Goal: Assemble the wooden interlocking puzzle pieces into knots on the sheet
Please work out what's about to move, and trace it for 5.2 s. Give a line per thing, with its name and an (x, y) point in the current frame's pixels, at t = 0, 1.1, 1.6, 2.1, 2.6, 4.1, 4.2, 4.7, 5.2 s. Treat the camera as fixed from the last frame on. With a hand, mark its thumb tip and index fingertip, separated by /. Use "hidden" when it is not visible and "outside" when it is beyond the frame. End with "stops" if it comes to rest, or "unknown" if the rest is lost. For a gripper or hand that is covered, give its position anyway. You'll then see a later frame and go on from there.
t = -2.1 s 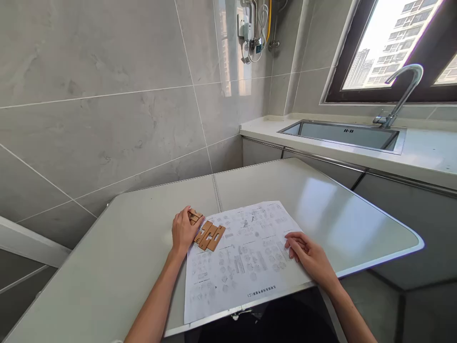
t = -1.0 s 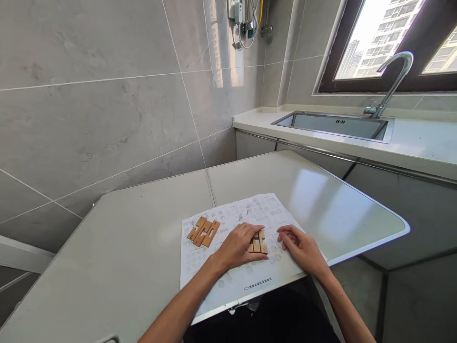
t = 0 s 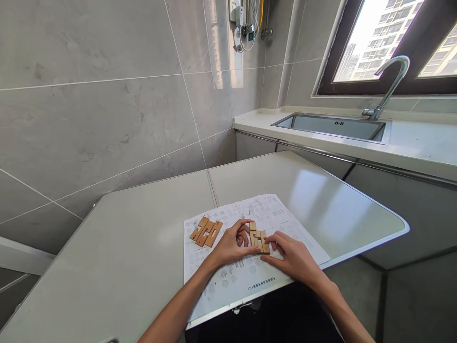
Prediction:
chunky wooden block puzzle: (258, 240) (256, 236) (259, 241) (251, 228) (252, 226) (262, 243) (262, 243) (259, 240) (263, 244)
left hand: (263, 253)/(255, 224) (264, 254)/(258, 226) (267, 264)/(263, 232) (259, 239)/(249, 218) (260, 239)/(250, 217) (269, 259)/(267, 230) (270, 258)/(267, 230) (271, 259)/(265, 228) (272, 265)/(272, 233)
right hand: (264, 255)/(266, 246) (268, 243)/(262, 236) (270, 244)/(264, 237) (260, 252)/(262, 243) (266, 241)/(262, 233) (270, 248)/(267, 242) (270, 248)/(267, 242) (273, 242)/(268, 233) (271, 244)/(268, 246)

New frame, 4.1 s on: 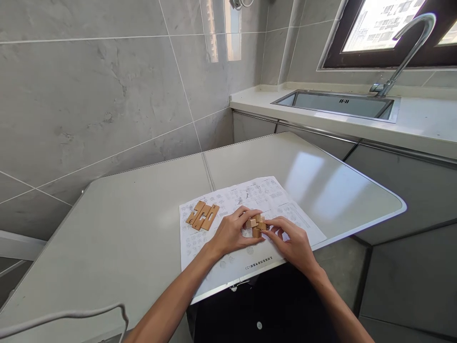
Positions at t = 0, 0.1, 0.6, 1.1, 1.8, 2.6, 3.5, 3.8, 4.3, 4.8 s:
chunky wooden block puzzle: (258, 226) (258, 226) (255, 223) (259, 227) (261, 220) (268, 184) stops
left hand: (265, 241)/(263, 213) (265, 240)/(263, 213) (266, 241)/(261, 211) (268, 247)/(268, 216) (266, 243)/(259, 206) (259, 232)/(256, 214) (259, 233)/(260, 218) (258, 232)/(261, 221) (218, 225)/(211, 209) (213, 228)/(201, 212)
right hand: (266, 231)/(263, 224) (266, 230)/(263, 225) (269, 224)/(264, 216) (267, 227)/(264, 229) (270, 220)/(268, 228) (272, 182)/(277, 189) (271, 207)/(279, 215) (269, 223)/(274, 231) stops

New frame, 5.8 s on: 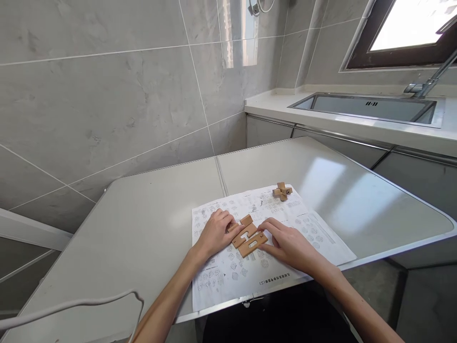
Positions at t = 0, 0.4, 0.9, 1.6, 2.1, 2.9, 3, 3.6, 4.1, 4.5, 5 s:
flat notched wooden piece: (243, 224) (233, 208) (226, 202) (232, 203) (231, 203) (229, 203) (230, 202) (230, 202) (230, 201) (221, 198) (223, 198)
flat wooden piece with T-shaped notch: (245, 234) (245, 234) (245, 234) (245, 234) (245, 234) (245, 234) (245, 234) (245, 234) (245, 234) (245, 234) (232, 241)
flat wooden piece with closed slot: (253, 244) (254, 248) (252, 208) (238, 195) (236, 198) (230, 200) (229, 201) (227, 202) (228, 201) (220, 198) (223, 199)
left hand: (242, 226)/(232, 232) (227, 209)/(229, 218) (222, 206)/(226, 208) (227, 208)/(231, 211) (226, 207)/(230, 208) (225, 207)/(230, 208) (226, 207)/(230, 207) (226, 207)/(230, 209) (226, 206)/(229, 209) (217, 203)/(221, 205) (219, 203)/(223, 207)
right hand: (261, 243)/(260, 235) (261, 251)/(265, 248) (253, 211)/(255, 215) (244, 204)/(238, 203) (243, 207)/(235, 195) (239, 212)/(229, 195) (238, 212)/(227, 198) (238, 213)/(226, 199) (236, 214)/(227, 199) (235, 217)/(238, 221) (230, 224)/(240, 234)

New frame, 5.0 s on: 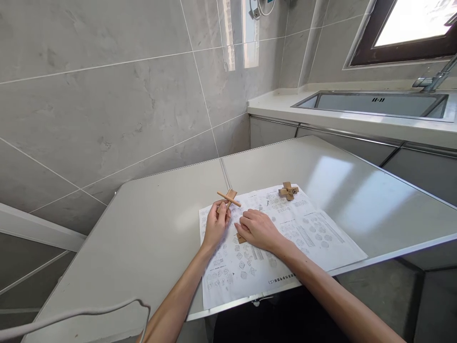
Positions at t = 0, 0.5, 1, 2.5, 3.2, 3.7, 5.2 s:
flat notched wooden piece: (229, 198) (229, 198) (233, 204) (243, 228) (244, 230) (242, 226) (240, 228)
flat wooden piece with T-shaped notch: (242, 237) (257, 216) (272, 195) (248, 213) (247, 221) (247, 216) (242, 220)
flat wooden piece with closed slot: (229, 199) (229, 199) (235, 204) (240, 228) (237, 231) stops
left hand: (226, 203)/(230, 206) (227, 203)/(230, 204) (230, 204)/(231, 210) (238, 211)/(241, 219) (239, 213)/(238, 223) (236, 211)/(238, 219) (236, 212)/(234, 222)
right hand: (238, 223)/(247, 233) (256, 196)/(260, 214) (272, 188)/(271, 192) (249, 207)/(247, 215) (247, 211)/(250, 216) (249, 205)/(247, 215) (245, 210)/(248, 214)

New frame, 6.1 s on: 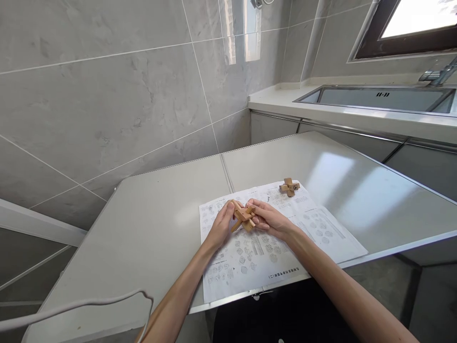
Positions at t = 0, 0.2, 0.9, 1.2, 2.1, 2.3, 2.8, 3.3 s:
flat notched wooden piece: (244, 218) (244, 216) (243, 222) (243, 221) (244, 200) (254, 188) (269, 183) (273, 184)
flat wooden piece with T-shaped notch: (245, 214) (244, 212) (242, 218) (243, 217) (245, 201) (254, 188) (269, 183) (273, 184)
flat wooden piece with closed slot: (239, 221) (240, 220) (241, 221) (242, 219) (242, 199) (254, 188) (269, 183) (273, 184)
left hand: (233, 203)/(242, 212) (231, 207)/(239, 202) (225, 212)/(238, 204) (234, 219)/(239, 201) (238, 208)/(236, 199) (234, 205)/(233, 198) (236, 205)/(237, 202) (238, 206)/(240, 205)
right hand: (247, 204)/(250, 211) (247, 206)/(251, 211) (242, 214)/(244, 219) (242, 211)/(245, 218) (251, 200)/(249, 203) (257, 193)/(255, 192) (266, 190)/(268, 184) (268, 186)/(269, 186)

